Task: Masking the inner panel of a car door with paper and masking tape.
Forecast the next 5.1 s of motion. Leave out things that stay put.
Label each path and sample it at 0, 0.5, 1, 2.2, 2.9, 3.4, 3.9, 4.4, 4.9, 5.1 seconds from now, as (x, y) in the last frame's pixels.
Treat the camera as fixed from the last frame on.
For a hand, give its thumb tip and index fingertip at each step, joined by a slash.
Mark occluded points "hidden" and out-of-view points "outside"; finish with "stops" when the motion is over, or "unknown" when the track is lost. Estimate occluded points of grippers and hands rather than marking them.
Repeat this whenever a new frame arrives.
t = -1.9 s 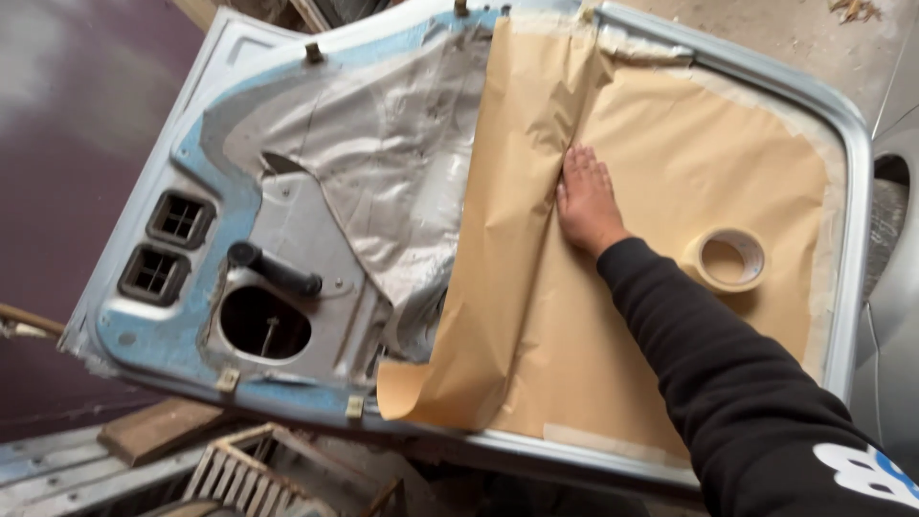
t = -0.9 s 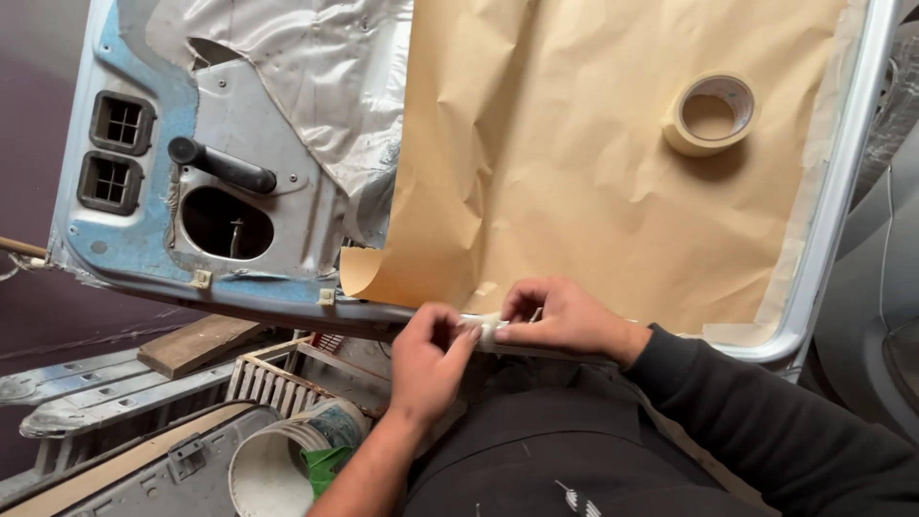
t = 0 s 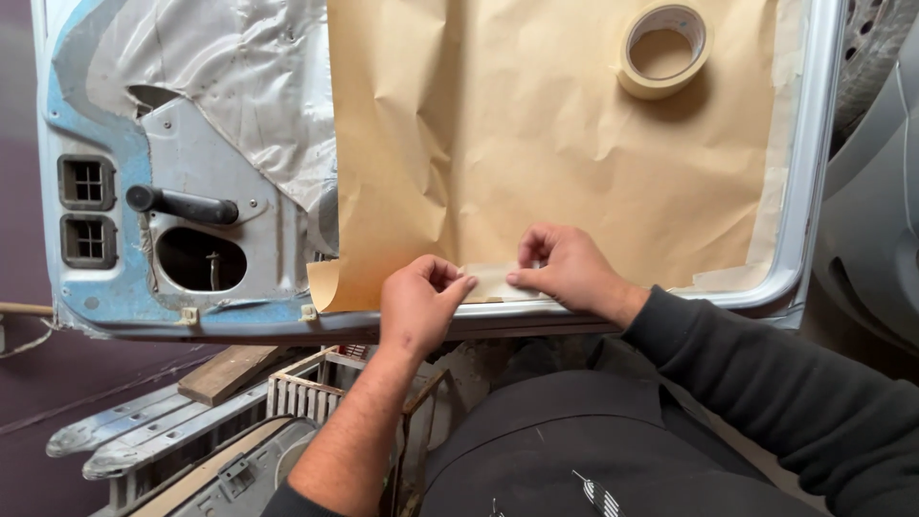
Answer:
strip of masking tape: (491, 283) (535, 274) (495, 279) (487, 290) (486, 289) (491, 288) stops
left hand: (471, 287)/(457, 285) (466, 281)/(464, 285) (468, 289)/(458, 288) (453, 286)/(446, 287) (448, 279)/(443, 283) (451, 285)/(445, 283) (454, 297)/(450, 293) (454, 297)/(450, 287) stops
right hand: (517, 281)/(520, 265) (539, 276)/(553, 251) (497, 284)/(518, 263) (515, 293)/(508, 271) (515, 293)/(507, 272) (526, 288)/(517, 270) (531, 287)/(523, 269) stops

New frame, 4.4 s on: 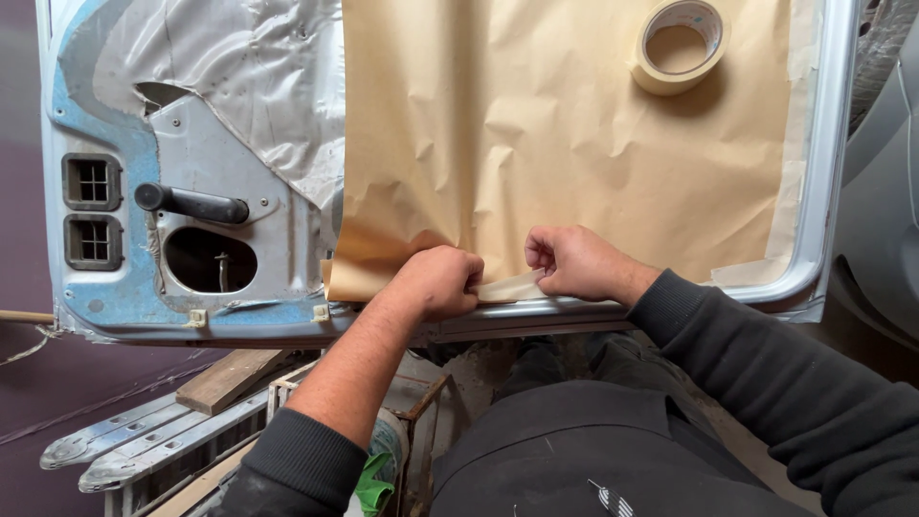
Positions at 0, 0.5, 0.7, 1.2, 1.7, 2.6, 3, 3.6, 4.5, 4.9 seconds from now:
left hand: (466, 300)/(461, 291) (467, 297)/(459, 295) (471, 296)/(464, 294) (475, 299)/(467, 296) (480, 300)/(468, 294) (478, 298)/(470, 293) (462, 295)/(456, 293) (468, 274)/(468, 283) (473, 276)/(471, 285) (478, 265)/(472, 273)
right hand: (545, 287)/(538, 267) (542, 290)/(535, 273) (546, 288)/(540, 270) (551, 288)/(544, 269) (554, 288)/(548, 267) (552, 291)/(546, 272) (535, 295)/(528, 277) (516, 294)/(515, 275) (515, 297)/(520, 286) (502, 283)/(514, 279)

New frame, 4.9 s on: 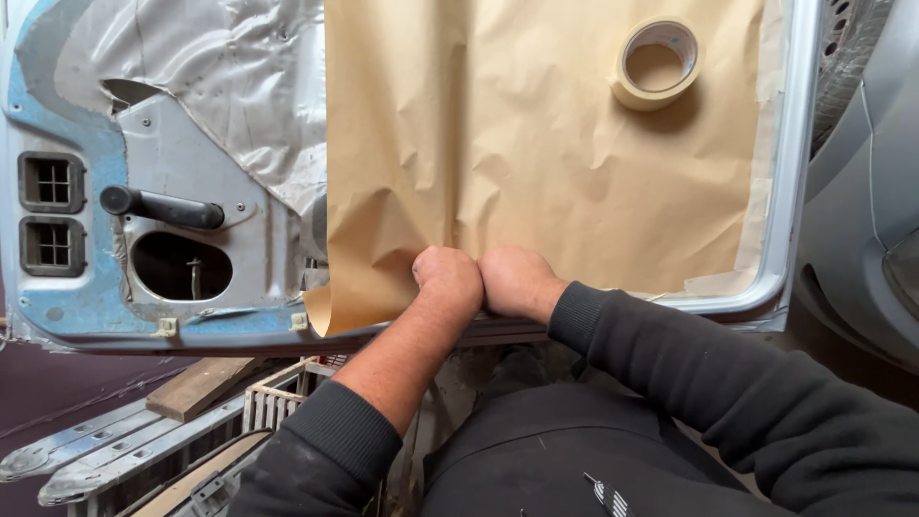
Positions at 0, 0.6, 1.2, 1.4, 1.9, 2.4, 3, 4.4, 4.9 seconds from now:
left hand: (460, 271)/(454, 279) (458, 269)/(460, 278) (411, 403)/(393, 413) (405, 469)/(389, 476) (422, 467)/(414, 468) (452, 358)/(441, 342) (446, 427)/(435, 437) unknown
right hand: (483, 290)/(495, 286) (520, 305)/(534, 276) (470, 305)/(485, 282) (476, 304)/(484, 291) (497, 313)/(462, 316) (478, 307)/(475, 297) (467, 294)/(473, 276) (493, 311)/(454, 308) (453, 273)/(453, 273)

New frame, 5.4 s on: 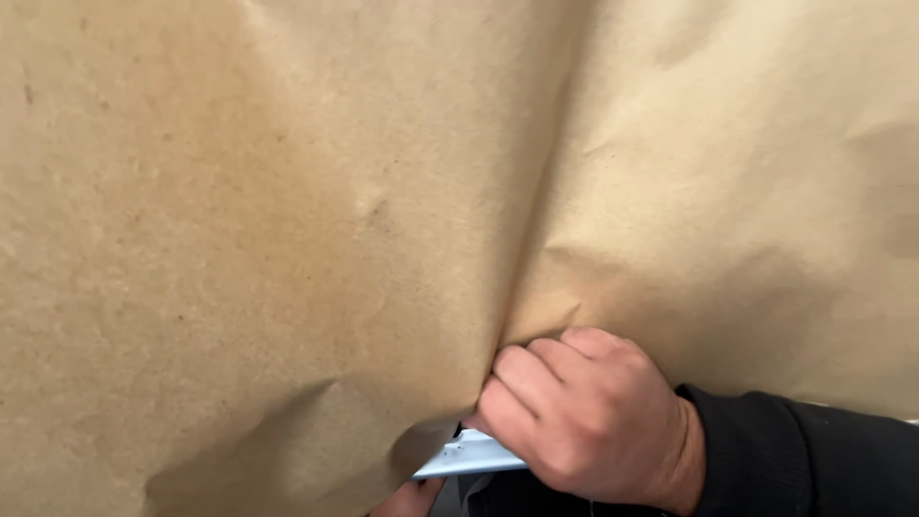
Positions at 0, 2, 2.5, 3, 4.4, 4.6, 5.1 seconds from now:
sheet of brown masking paper: (546, 187) (546, 187) (750, 264) (711, 240) outside stops
right hand: (471, 396)/(500, 397) (630, 437)/(590, 413) outside/(900, 342) unknown

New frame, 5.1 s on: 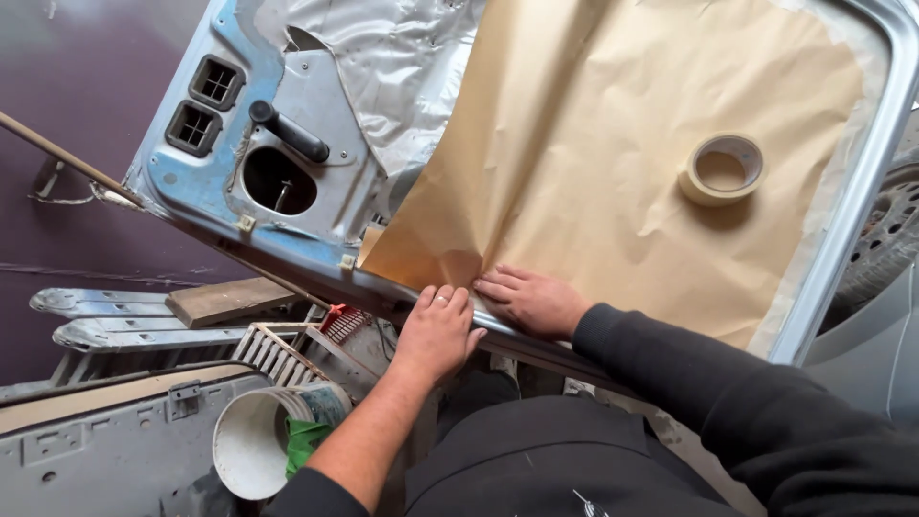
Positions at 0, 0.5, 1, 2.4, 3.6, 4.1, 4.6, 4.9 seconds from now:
roll of masking tape: (721, 169) (721, 169) (719, 173) (366, 418) (651, 230) stops
sheet of brown masking paper: (625, 161) (625, 161) (625, 161) (625, 161) (557, 167) (542, 166) (525, 172) (536, 184)
strip of masking tape: hidden hidden hidden (315, 423) (294, 366) (268, 346) stops
left hand: (481, 334)/(464, 303) (463, 342)/(459, 299) (389, 340)/(382, 306) (302, 386)/(306, 384) (270, 368)/(249, 368) (253, 352)/(237, 352) stops
right hand: (503, 308)/(490, 300) (533, 306)/(509, 301) (715, 203)/(713, 190) (332, 464)/(324, 455) (415, 268)/(422, 272) (442, 291)/(445, 289) (433, 292)/(409, 288) (442, 319)/(443, 309)

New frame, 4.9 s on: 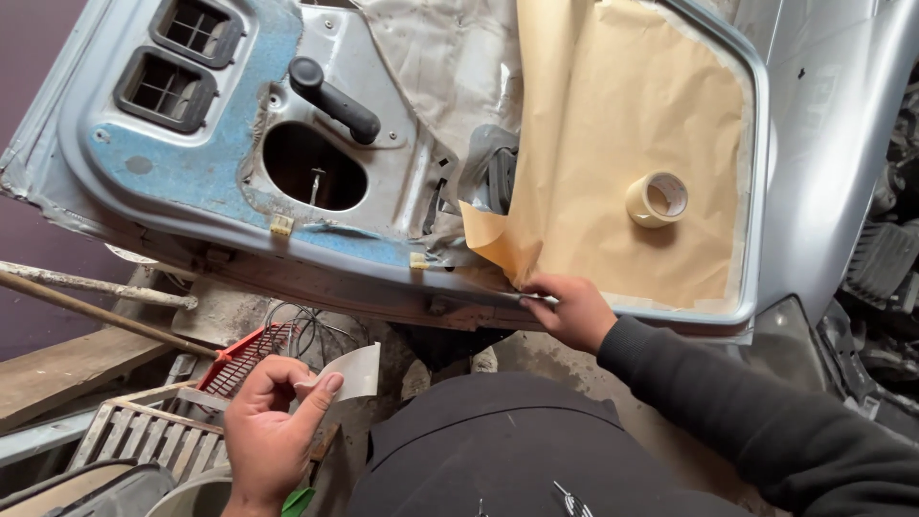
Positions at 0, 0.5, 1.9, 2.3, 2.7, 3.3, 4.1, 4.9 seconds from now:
sheet of brown masking paper: (625, 158) (626, 157) (657, 165) (665, 158) (641, 168) stops
strip of masking tape: (349, 373) (428, 351) (496, 193) (468, 230) (503, 218) (511, 207) (512, 247) (514, 261)
left hand: (334, 387)/(314, 391) (416, 356)/(400, 345) (502, 246)/(464, 204) (489, 259)/(438, 220) (523, 255)/(488, 205) (494, 231)/(481, 195) (493, 254)/(508, 226) (507, 259)/(490, 244)
right hand: (529, 303)/(527, 293) (528, 317)/(520, 289) (505, 281)/(525, 279) (500, 280)/(517, 283) (504, 284)/(516, 282) (508, 275)/(503, 261) (520, 261)/(522, 287) (532, 285)/(525, 276)

